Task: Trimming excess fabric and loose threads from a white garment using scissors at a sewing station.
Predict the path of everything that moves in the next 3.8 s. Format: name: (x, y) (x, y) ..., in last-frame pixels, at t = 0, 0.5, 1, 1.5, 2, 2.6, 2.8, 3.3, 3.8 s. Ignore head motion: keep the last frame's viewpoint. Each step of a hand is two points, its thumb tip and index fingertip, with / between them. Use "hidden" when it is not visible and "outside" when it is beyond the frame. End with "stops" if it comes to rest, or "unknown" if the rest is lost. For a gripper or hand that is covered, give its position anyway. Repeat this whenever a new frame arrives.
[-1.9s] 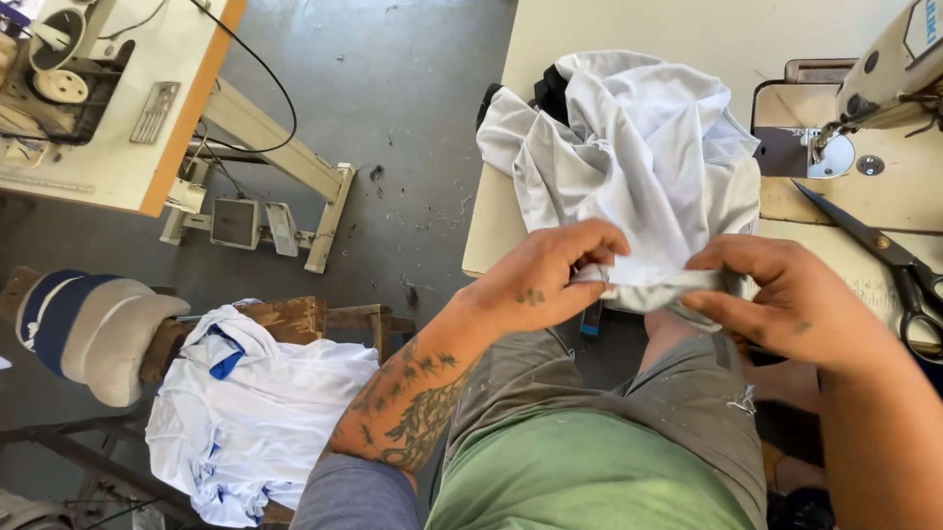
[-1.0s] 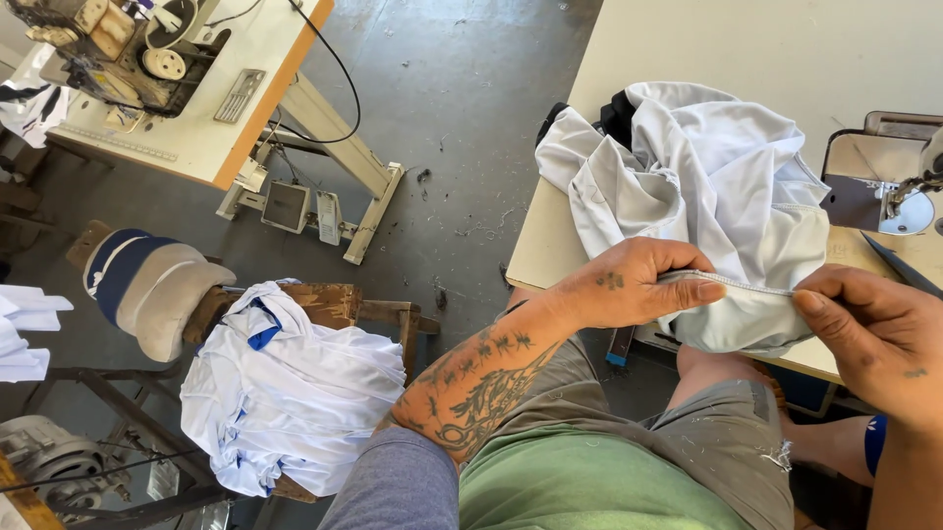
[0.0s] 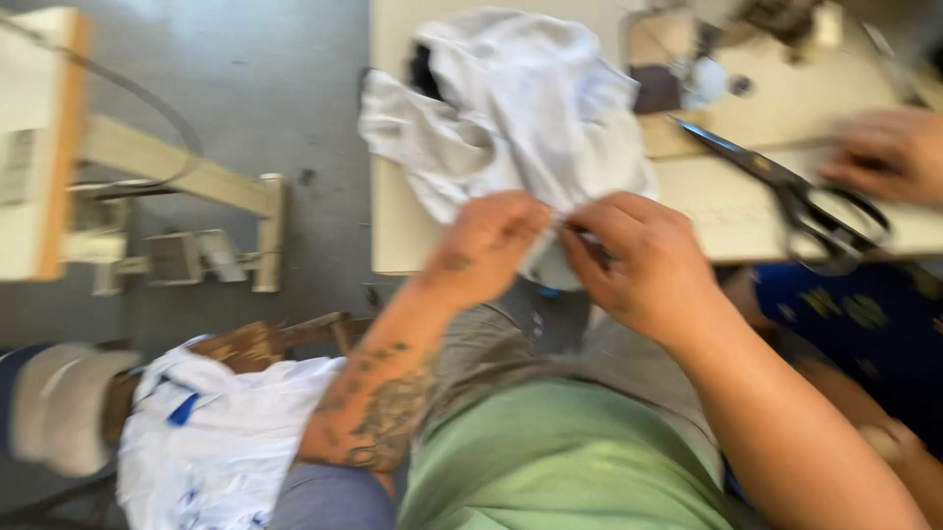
white garment with black trim: (516, 132) (516, 159) (529, 166) (510, 163) (493, 163) (494, 156) (488, 167) (504, 149) (509, 149)
left hand: (548, 221)/(546, 231) (547, 214)/(509, 246) (545, 236)/(517, 257) (509, 233)/(494, 251) (492, 253)/(501, 250) (475, 229)/(469, 242) (476, 238)/(474, 247) (506, 228)/(495, 232) (534, 247)/(519, 249)
right hand: (574, 237)/(576, 231) (620, 233)/(622, 246) (652, 208)/(653, 202) (552, 258)/(549, 261) (578, 228)/(577, 222) (615, 204)/(597, 203) (577, 231)/(585, 238) (607, 252)/(606, 249) (564, 254)/(572, 230)

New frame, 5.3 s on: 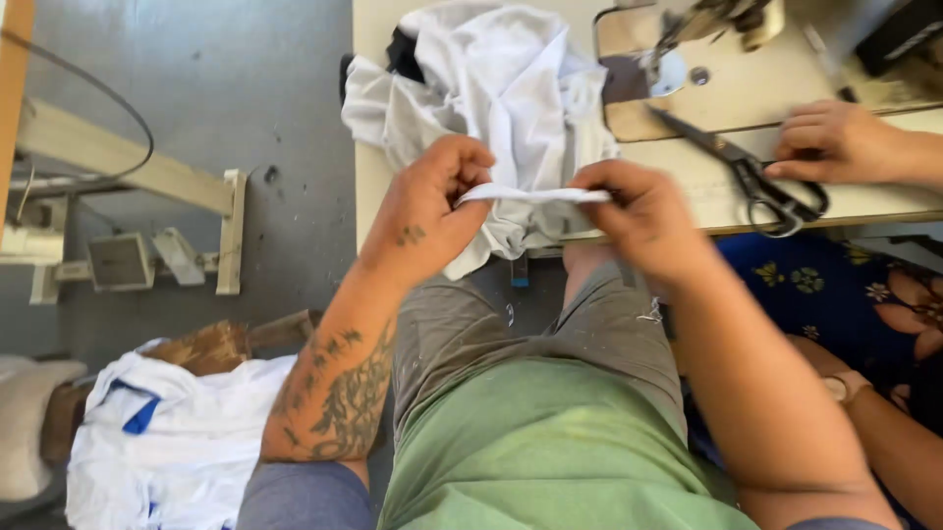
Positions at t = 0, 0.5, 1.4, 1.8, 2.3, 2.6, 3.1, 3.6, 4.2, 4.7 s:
white garment with black trim: (494, 118) (492, 125) (507, 138) (519, 132) (507, 129) (498, 135) (494, 125) (480, 136) (491, 125) (484, 128)
left hand: (489, 208)/(491, 182) (509, 199)/(525, 220) (480, 207)/(467, 228) (469, 209)/(463, 221) (487, 205)/(481, 205) (405, 159)/(415, 151) (448, 194)/(447, 201) (500, 203)/(492, 208) (482, 189)/(478, 193) (480, 207)/(472, 202)
right hand: (585, 222)/(573, 201) (557, 222)/(555, 205) (609, 188)/(602, 182) (545, 214)/(537, 201) (601, 137)/(587, 117) (562, 115)/(538, 115) (570, 175)/(575, 185) (555, 176)/(556, 175) (571, 197)/(572, 188) (591, 182)/(602, 176)

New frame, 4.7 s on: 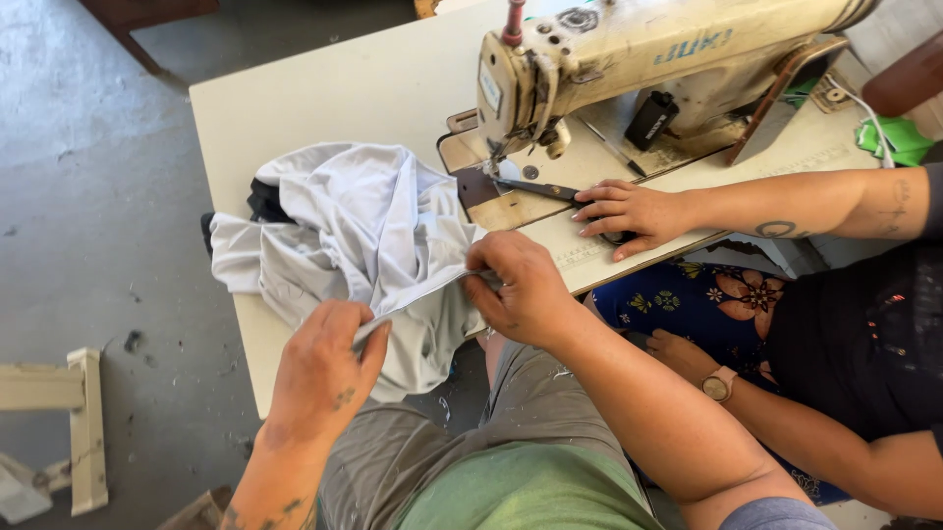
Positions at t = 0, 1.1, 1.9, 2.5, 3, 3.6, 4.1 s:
left hand: (375, 328)/(365, 327) (401, 338)/(391, 334) (426, 363)/(434, 350) (406, 339)/(401, 371) (416, 343)/(403, 386) (411, 336)/(388, 369) (314, 290)/(280, 312)
right hand: (468, 279)/(475, 273) (441, 341)/(438, 329) (436, 350)/(432, 338) (456, 355)/(466, 349) (462, 324)/(461, 308) (453, 330)/(457, 341) (437, 311)/(423, 289)

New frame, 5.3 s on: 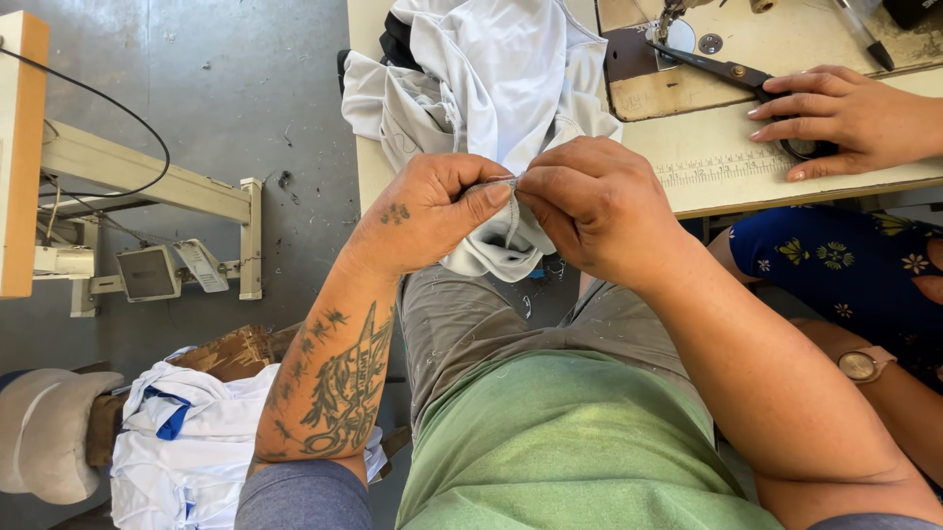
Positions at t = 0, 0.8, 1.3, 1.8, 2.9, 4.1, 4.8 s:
white garment with black trim: (483, 118) (503, 111) (480, 135) (466, 130) (459, 110) (471, 121) (461, 113)
left hand: (505, 183)/(520, 194) (443, 130)/(455, 126) (415, 163)/(408, 163) (469, 192)/(468, 191) (503, 207)/(497, 202) (479, 174)/(503, 174) (489, 164)/(504, 180)
right hand: (523, 190)/(516, 187) (560, 182)/(559, 165) (545, 107)/(515, 67) (556, 176)/(552, 164) (529, 209)/(526, 208) (553, 167)/(555, 140) (545, 180)/(550, 182)

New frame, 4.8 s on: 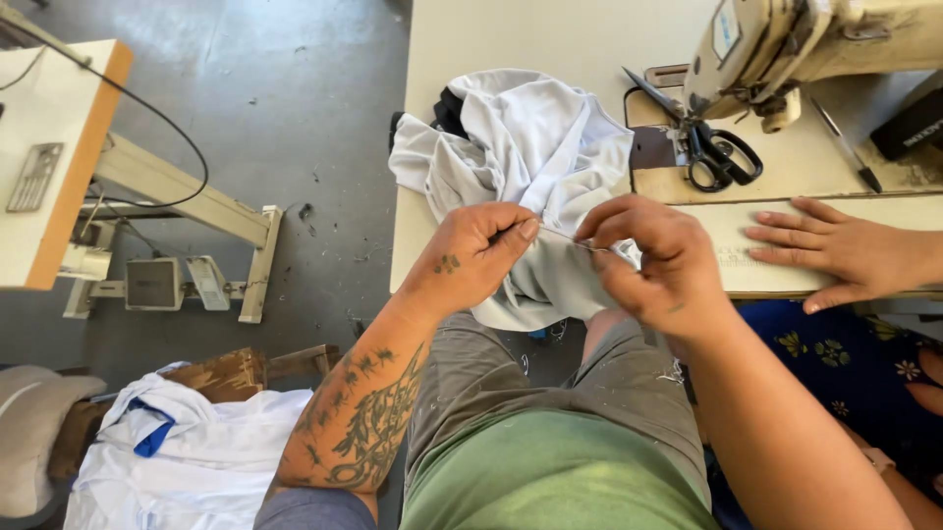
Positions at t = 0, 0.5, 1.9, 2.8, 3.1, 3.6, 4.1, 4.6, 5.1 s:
white garment with black trim: (516, 184) (515, 177) (514, 188) (525, 202) (523, 205) (513, 187) (516, 188) (518, 184) (539, 179)
left hand: (532, 229)/(543, 244) (517, 216)/(531, 222) (453, 223)/(459, 233) (511, 277)/(510, 276) (524, 259)/(540, 278) (547, 275)/(550, 284) (546, 273)/(530, 295) (556, 282)/(528, 304) (511, 269)/(489, 295)
right hand: (585, 250)/(589, 252) (615, 236)/(611, 217) (610, 243)/(604, 234) (657, 254)/(669, 270) (642, 235)/(641, 215) (572, 283)/(574, 265) (571, 300)/(575, 288) (596, 282)/(595, 287) (613, 271)/(612, 267)

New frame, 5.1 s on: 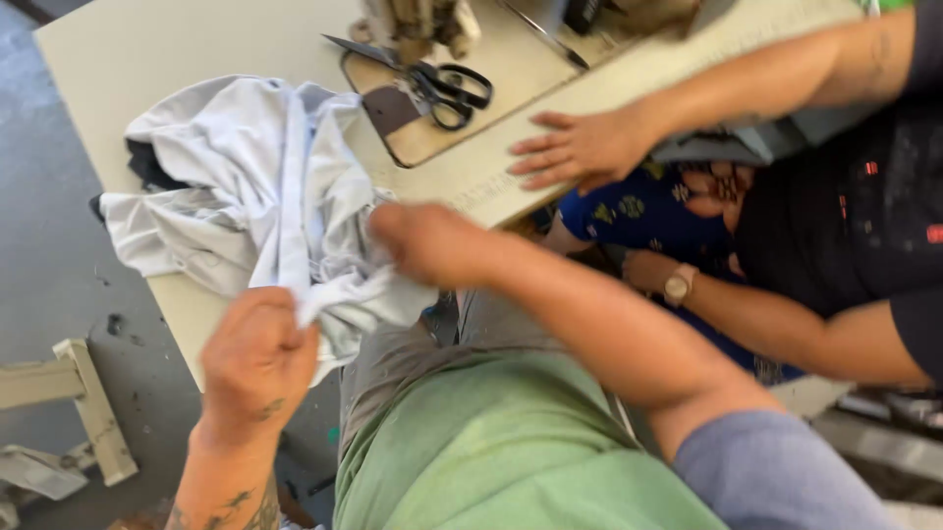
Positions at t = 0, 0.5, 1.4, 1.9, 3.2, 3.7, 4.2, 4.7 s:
white garment with black trim: (258, 206) (266, 214) (224, 218) (230, 220) (241, 226) (232, 227) (241, 225) (226, 221)
left hand: (288, 312)/(274, 355) (264, 317)/(270, 304) (299, 265)/(324, 291) (292, 263)/(319, 279) (328, 314)/(329, 311) (318, 300)/(319, 292) (345, 322)/(353, 309) (359, 317)/(359, 312)
right hand: (400, 254)/(396, 250) (371, 293)/(363, 283) (342, 265)/(334, 271) (362, 256)/(363, 260) (387, 280)/(406, 295) (373, 255)/(382, 256) (385, 249)/(378, 237) (349, 307)/(349, 309)

